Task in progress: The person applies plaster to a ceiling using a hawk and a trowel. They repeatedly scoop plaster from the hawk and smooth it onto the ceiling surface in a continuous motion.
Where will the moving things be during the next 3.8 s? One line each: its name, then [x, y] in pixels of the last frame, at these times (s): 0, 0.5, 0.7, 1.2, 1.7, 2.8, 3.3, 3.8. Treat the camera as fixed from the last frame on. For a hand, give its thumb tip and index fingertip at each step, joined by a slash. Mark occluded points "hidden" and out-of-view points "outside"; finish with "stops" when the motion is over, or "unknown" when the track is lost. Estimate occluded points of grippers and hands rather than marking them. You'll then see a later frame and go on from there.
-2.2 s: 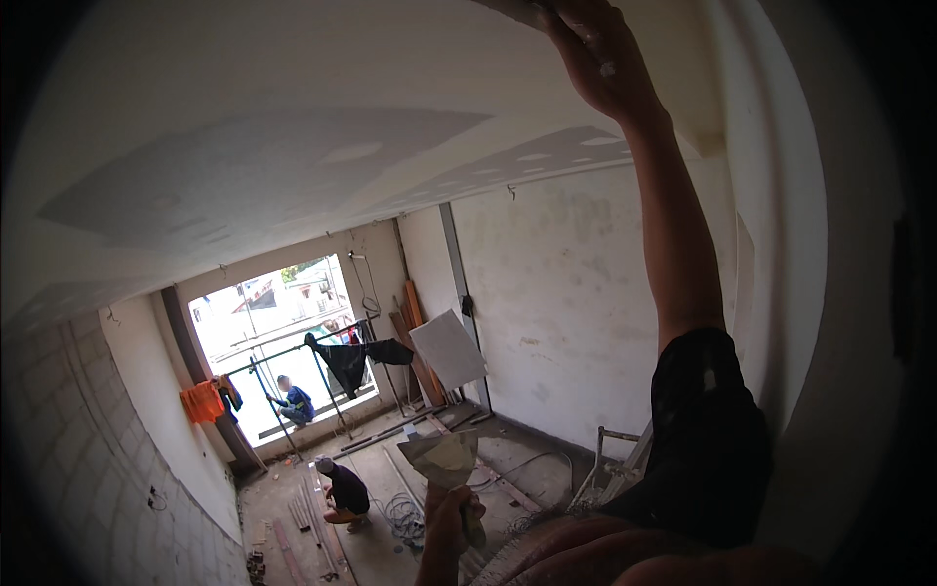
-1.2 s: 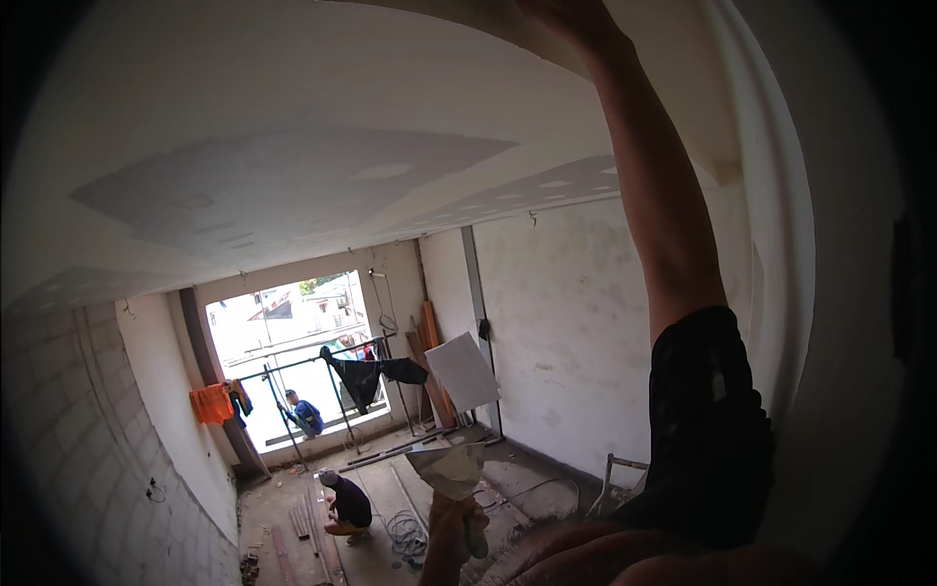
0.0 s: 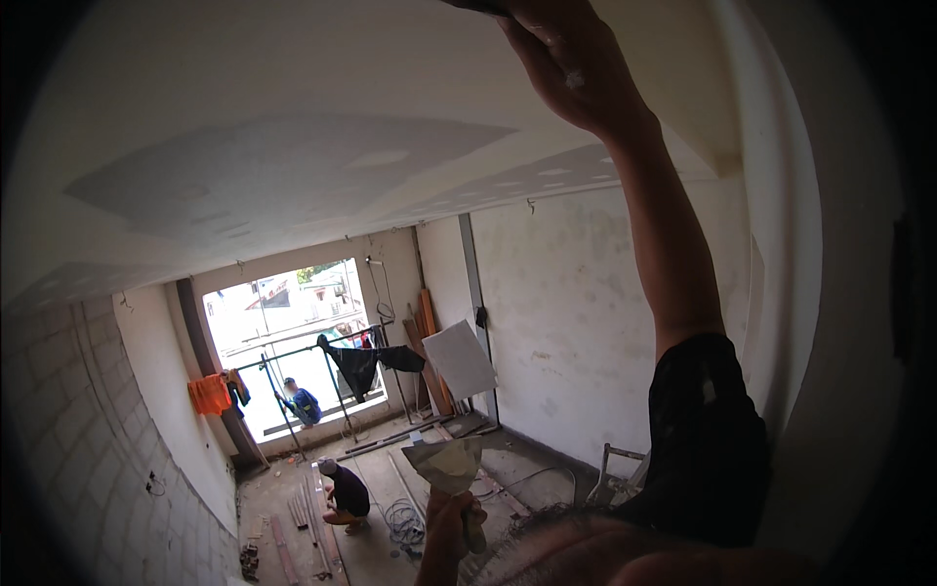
wide putty knife with handle: [449, 475] [441, 465] [443, 462] [408, 452] [405, 456] [413, 458] [418, 458] [422, 458]
flat rectangular steel skimming blade: [471, 4] [545, 262] [472, 396] [527, 317] outside outside [353, 4] [464, 18]
left hand: [468, 496]/[457, 473] [437, 495]/[444, 460] [419, 492]/[442, 453] [394, 485]/[396, 436] [394, 485]/[399, 440] [400, 488]/[406, 445] [404, 488]/[412, 445] [406, 487]/[414, 444]
right hand: [511, 19]/outside [571, 293]/[564, 256] [494, 401]/[482, 390] [553, 325]/[542, 312] outside outside outside outside

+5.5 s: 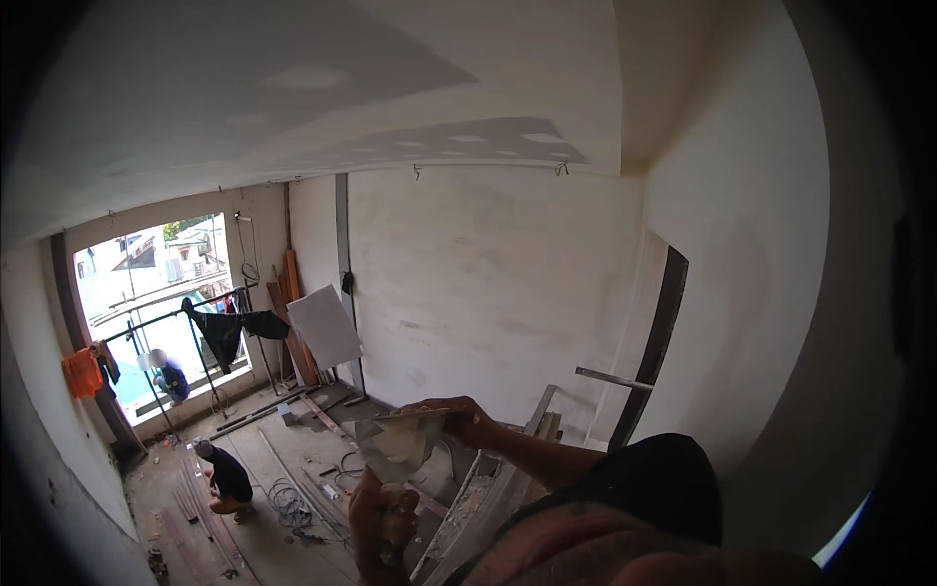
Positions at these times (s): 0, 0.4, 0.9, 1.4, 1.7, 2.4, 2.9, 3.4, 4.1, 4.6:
wide putty knife with handle: [398, 457] [355, 445] [348, 453] [334, 467] [330, 470] [346, 471] [358, 464] [398, 429] [390, 437] [350, 525]
flat rectangular steel skimming blade: [411, 415] [479, 271] [562, 84] [551, 41] [542, 18] [356, 424] [625, 216] [751, 12] [691, 206] [442, 499]
left hand: [387, 491]/[393, 451] [343, 483]/[343, 437] [337, 486]/[333, 442] [325, 502]/[324, 460] [324, 502]/[313, 465] [331, 508]/[337, 461] [347, 496]/[358, 489] [378, 460]/[396, 427] [382, 463]/[393, 434] [373, 545]/[351, 526]
right hand: [429, 426]/[410, 410] [479, 301]/[478, 302] [555, 96]/[558, 91] [533, 40]/[544, 43] [505, 14]/[501, 13] [382, 434]/[361, 416] [616, 234]/[623, 225] [720, 32]/[718, 41] [669, 210]/[660, 219] [450, 504]/[461, 509]

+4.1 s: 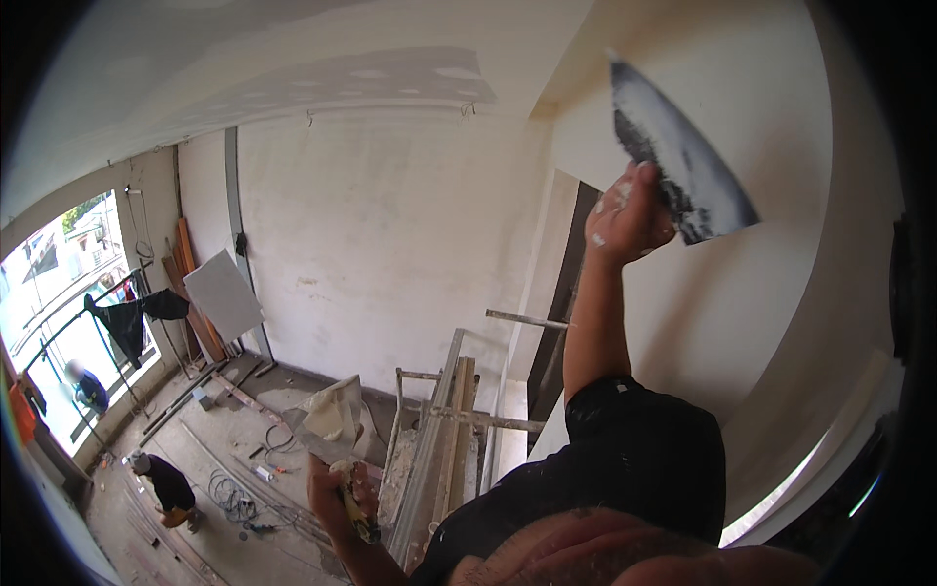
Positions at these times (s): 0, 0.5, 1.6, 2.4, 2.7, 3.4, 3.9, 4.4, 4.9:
wide putty knife with handle: [331, 434] [316, 541] [386, 537] [349, 500] [327, 469] [316, 448] [247, 484] [269, 476] [250, 470]
flat rectangular steel skimming blade: [679, 158] [391, 477] [384, 493] [382, 458] [386, 449] [366, 417] [405, 309] [518, 164] [531, 147]
left hand: [332, 468]/[333, 428] [349, 558]/[317, 540] [423, 536]/[386, 528] [391, 508]/[390, 504] [376, 481]/[389, 485] [386, 470]/[341, 448] [345, 496]/[272, 472] [379, 487]/[312, 470] [353, 491]/[276, 456]
right hand: [656, 159]/[640, 167] [401, 481]/[414, 484] [393, 496]/[390, 492] [396, 468]/[391, 469] [400, 461]/[394, 462] [385, 413]/[372, 409] [438, 295]/[406, 276] [548, 186]/[519, 133] [556, 173]/[539, 121]

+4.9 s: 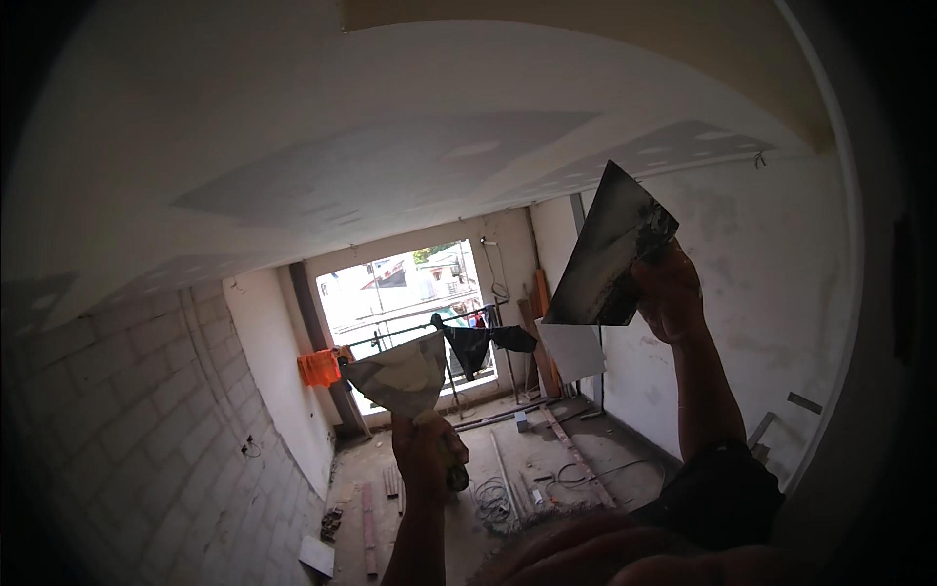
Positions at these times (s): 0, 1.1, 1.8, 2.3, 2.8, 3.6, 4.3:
wide putty knife with handle: [406, 388] [425, 385] [428, 387] [431, 387] [436, 388] stops
flat rectangular steel skimming blade: [612, 249] [444, 6] [423, 7] [419, 8] [415, 8] [463, 8] [513, 8]
left hand: [437, 422]/[423, 394] [453, 417]/[439, 393] [458, 420]/[442, 394] [459, 421]/[445, 395] [463, 420]/[453, 401] stops
right hand: [635, 267]/[630, 218] outside outside outside outside outside outside

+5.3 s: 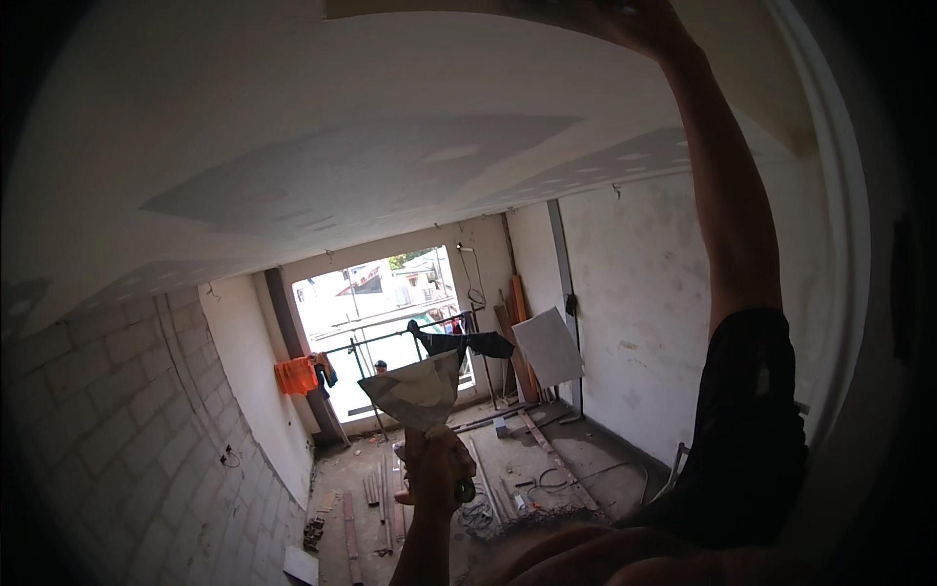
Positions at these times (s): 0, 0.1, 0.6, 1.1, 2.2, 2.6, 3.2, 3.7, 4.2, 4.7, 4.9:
wide putty knife with handle: [420, 403] [422, 401] [427, 400] [427, 402] [426, 403] [427, 404] [429, 403] [430, 403] [454, 404] [490, 408] [463, 400]
flat rectangular steel skimming blade: [564, 13] [578, 11] [437, 2] [406, 5] [426, 5] [469, 8] [524, 12] [551, 16] [656, 175] [548, 375] [586, 343]
left hand: [448, 435]/[438, 413] [449, 434]/[440, 413] [456, 434]/[444, 412] [454, 436]/[442, 411] [455, 437]/[445, 415] [455, 437]/[446, 417] [456, 437]/[446, 413] [456, 436]/[448, 415] [464, 432]/[466, 412] [475, 452]/[478, 399] [447, 454]/[449, 398]
right hand: outside outside outside outside outside outside outside outside [648, 181]/[641, 152] [569, 376]/[550, 363] [604, 342]/[591, 325]

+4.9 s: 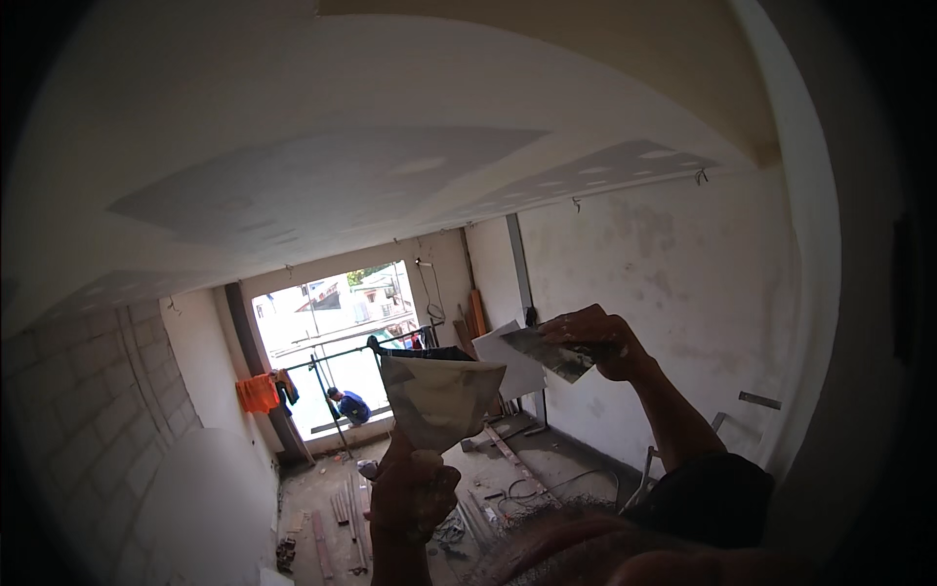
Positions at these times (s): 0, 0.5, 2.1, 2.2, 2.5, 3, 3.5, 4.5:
wide putty knife with handle: [435, 413] [444, 408] [452, 406] [453, 406] [451, 407] [456, 405] [459, 405] [464, 405]
flat rectangular steel skimming blade: [553, 352] [616, 31] [369, 9] [369, 10] [360, 11] [417, 9] [467, 14] [523, 22]
left hand: [422, 467]/[420, 412] [430, 442]/[434, 452] [446, 446]/[444, 403] [446, 447]/[444, 403] [448, 441]/[440, 398] [450, 446]/[448, 402] stops
right hand: [571, 349]/[557, 334] [649, 35]/outside outside outside outside outside outside [557, 4]/outside

